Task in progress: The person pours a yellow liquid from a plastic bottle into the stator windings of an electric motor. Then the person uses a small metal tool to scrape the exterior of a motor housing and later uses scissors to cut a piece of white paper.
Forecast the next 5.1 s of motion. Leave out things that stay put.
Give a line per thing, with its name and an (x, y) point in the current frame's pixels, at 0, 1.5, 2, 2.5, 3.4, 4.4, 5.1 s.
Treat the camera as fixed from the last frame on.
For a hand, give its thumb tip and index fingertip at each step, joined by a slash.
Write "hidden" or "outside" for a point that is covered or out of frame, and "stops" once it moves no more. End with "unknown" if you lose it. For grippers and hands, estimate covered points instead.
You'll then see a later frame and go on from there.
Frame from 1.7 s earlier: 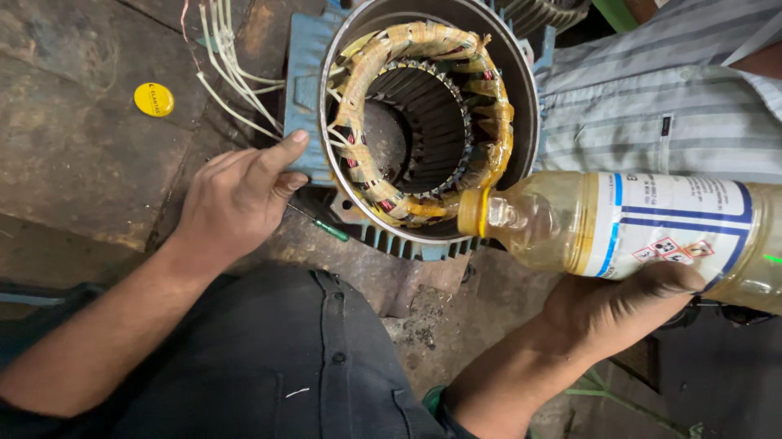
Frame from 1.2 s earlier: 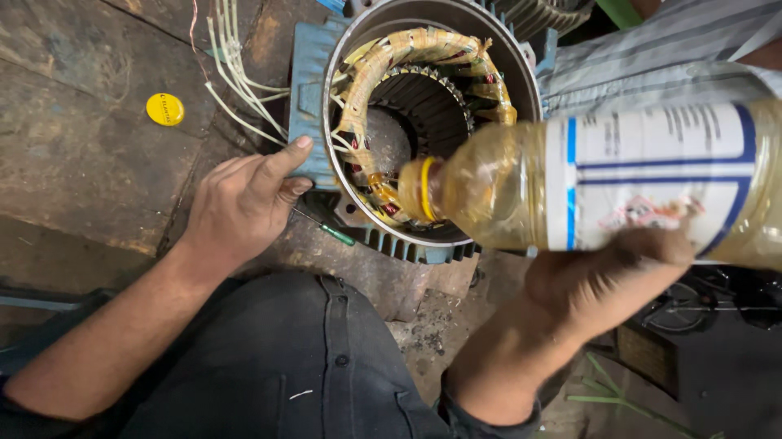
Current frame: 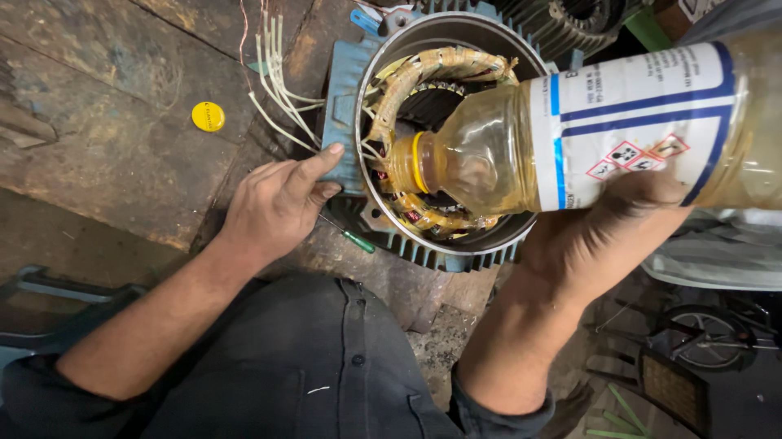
plastic bottle of yellow liquid: (599, 134) (606, 40) (660, 69) (684, 110) (696, 183) (710, 160) (625, 197)
left hand: (335, 186)/(338, 146) (332, 186)/(336, 148) (331, 186)/(334, 151) (331, 188)/(335, 154) (334, 194)/(334, 162) (337, 191)/(336, 157) (336, 193)/(337, 153)
right hand: (666, 197)/(667, 110) outside (705, 61)/(773, 49) (736, 130)/outside (741, 234)/outside (758, 195)/outside (674, 262)/(664, 182)

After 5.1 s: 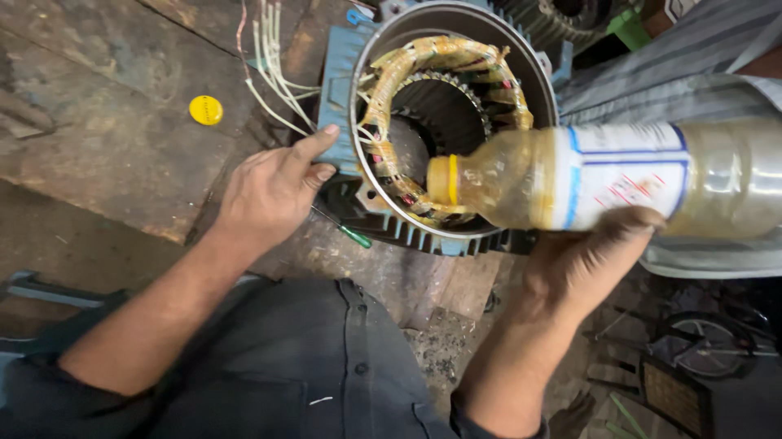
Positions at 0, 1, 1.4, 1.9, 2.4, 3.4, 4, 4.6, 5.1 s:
plastic bottle of yellow liquid: (617, 178) (467, 332) (317, 288) (187, 274) (413, 136) (389, 102) hidden hidden hidden
yellow bottle cap: (205, 110) (190, 109) (98, 279) outside (449, 108) (392, 95) stops
left hand: (330, 171)/(330, 127) (190, 125)/(190, 90) (30, 318)/(5, 253) outside (346, 150)/(415, 139) outside outside outside unknown
right hand: (665, 221)/(654, 153) (515, 384)/(469, 307) (349, 335)/(292, 239) (236, 336)/(185, 235) (293, 367)/(288, 309) (185, 234)/(199, 217) outside/(21, 124) outside outside

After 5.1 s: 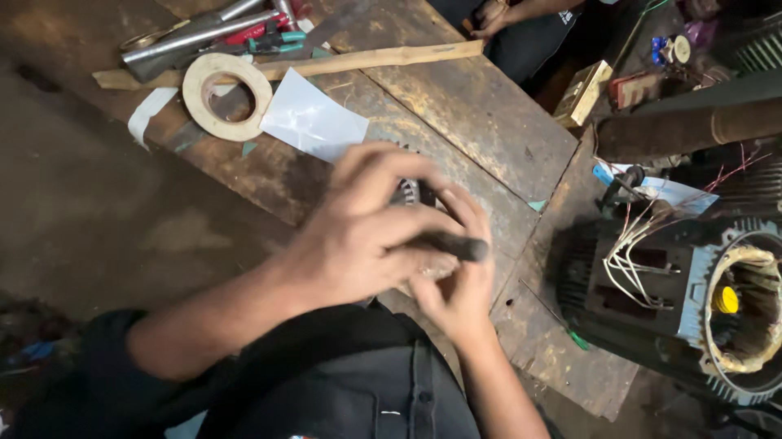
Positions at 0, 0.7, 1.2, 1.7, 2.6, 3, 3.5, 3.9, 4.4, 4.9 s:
small grey finned motor housing: (409, 191) (377, 211) (405, 139) (408, 136) (408, 136) (408, 136) (408, 136) (408, 136) (411, 139) (427, 165)
small dark-handled brush: (446, 244) (458, 236) (490, 144) (437, 97) (458, 102) (412, 251) (417, 285) (469, 323) (452, 316) (482, 376)
white paper sheet: (312, 118) (312, 118) (312, 118) (323, 118) (319, 125) (319, 128) (320, 120) (329, 126) (322, 124) (322, 124)
left hand: (439, 264)/(441, 231) (360, 188)/(354, 152) (389, 108)/(382, 76) (321, 152)/(328, 132) (314, 153)/(313, 133) (322, 141)/(326, 125) (328, 144)/(328, 116) (341, 87)/(336, 67) (421, 88)/(412, 71) (443, 125)/(438, 106)
right hand: (415, 243)/(442, 211) (449, 226)/(454, 208) (478, 142)/(485, 125) (417, 73)/(422, 67) (429, 122)/(463, 132) (431, 269)/(426, 234) (425, 309)/(423, 271) (459, 319)/(467, 312) (445, 317)/(453, 296) (472, 368)/(485, 357)

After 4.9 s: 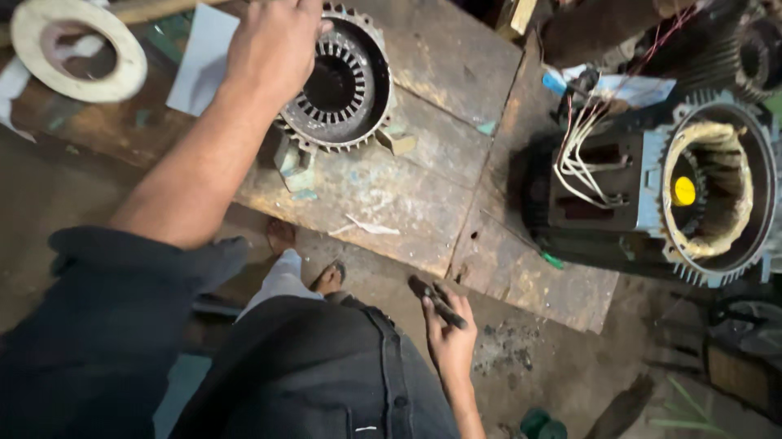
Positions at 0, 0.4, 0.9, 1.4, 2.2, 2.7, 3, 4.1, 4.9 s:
small grey finned motor housing: (332, 85) (347, 129) (358, 152) (354, 132) (359, 101) (345, 87) (343, 86) (345, 91) (355, 98)
small dark-handled brush: (437, 304) (444, 270) (445, 275) (446, 276) (407, 249) (388, 205) (385, 196) (393, 214) (379, 223)
left hand: (326, 24)/(314, 2) (377, 112)/(365, 87) (413, 202)/(411, 164) (404, 188)/(419, 164) (417, 100)/(405, 107) (406, 92)/(394, 96) (399, 86)/(388, 93) (407, 91)/(397, 94) (410, 93)/(398, 107)
right hand: (427, 298)/(440, 285) (436, 274)/(442, 259) (438, 280)/(443, 262) (438, 279)/(443, 266) (402, 261)/(405, 243) (383, 204)/(384, 179) (362, 193)/(367, 178) (375, 201)/(374, 194) (368, 224)/(369, 214)

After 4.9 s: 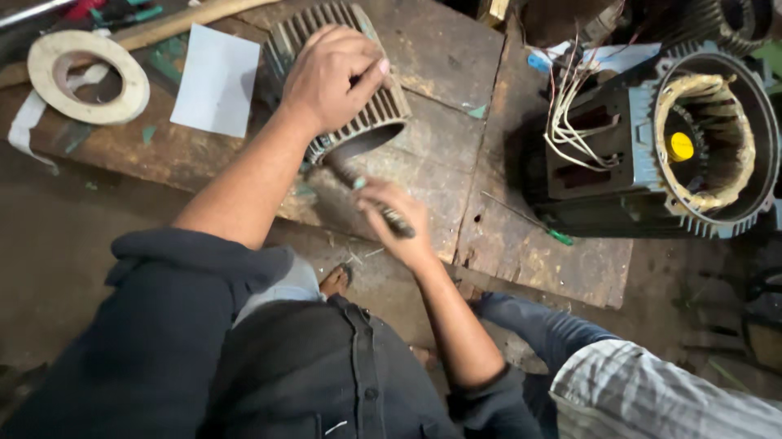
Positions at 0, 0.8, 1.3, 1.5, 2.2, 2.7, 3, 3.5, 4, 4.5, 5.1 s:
small grey finned motor housing: (336, 83) (309, 81) (352, 37) (361, 26) (360, 90) (368, 92) stops
small dark-handled brush: (373, 201) (422, 281) (396, 275) (397, 280) (404, 244) (384, 194) (375, 192) (375, 194) (398, 185) (404, 183) (403, 195)
left hand: (384, 66)/(376, 84) (304, 158)/(262, 84) (344, 22)/outside (434, 45)/outside (402, 107)/(411, 70) (399, 75)/(390, 53) (395, 77)/(391, 58) (394, 76)/(390, 54) (392, 76)/(390, 55) (393, 80)/(391, 59) (392, 78)/(391, 62)
right hand: (362, 204)/(361, 193) (418, 279)/(421, 268) (389, 275)/(395, 267) (390, 277)/(398, 267) (397, 247)/(402, 235) (389, 193)/(391, 167) (384, 200)/(381, 183) (386, 198)/(384, 181) (406, 183)/(401, 172) (406, 184)/(403, 170) (396, 193)/(394, 179)

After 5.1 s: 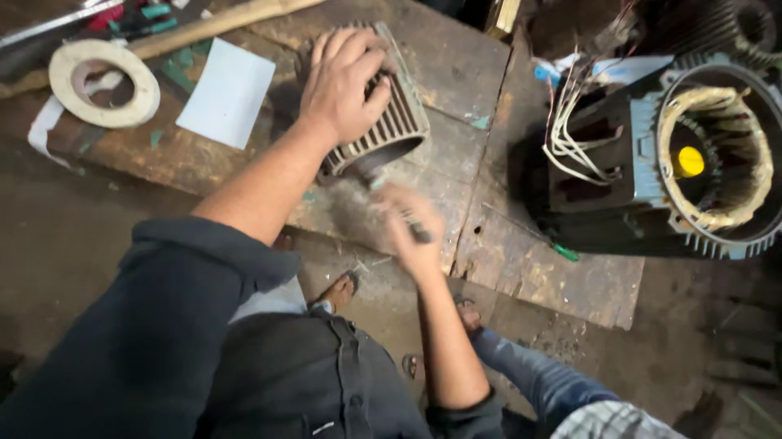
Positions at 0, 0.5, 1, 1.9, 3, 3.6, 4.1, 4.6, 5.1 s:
small dark-handled brush: (393, 205) (392, 204) (375, 207) (399, 196) (394, 200) (381, 207) (423, 235) (428, 282) (306, 203)
roll of white tape: (104, 83) (104, 83) (104, 83) (104, 83) (104, 83) (104, 83) (104, 83) (228, 108) (129, 74)
left hand: (384, 87)/(383, 70) (385, 87)/(382, 68) (385, 86)/(383, 72) (385, 82)/(384, 70) (384, 83)/(386, 71) (384, 86)/(383, 70) (364, 115)/(364, 98) (264, 184)/(264, 147) (167, 135)/(165, 104)
right hand: (386, 202)/(385, 188) (387, 206)/(384, 192) (378, 209)/(377, 196) (397, 196)/(398, 183) (388, 206)/(388, 182) (386, 204)/(389, 190) (434, 249)/(429, 237) (430, 290)/(431, 279) (308, 213)/(309, 202)

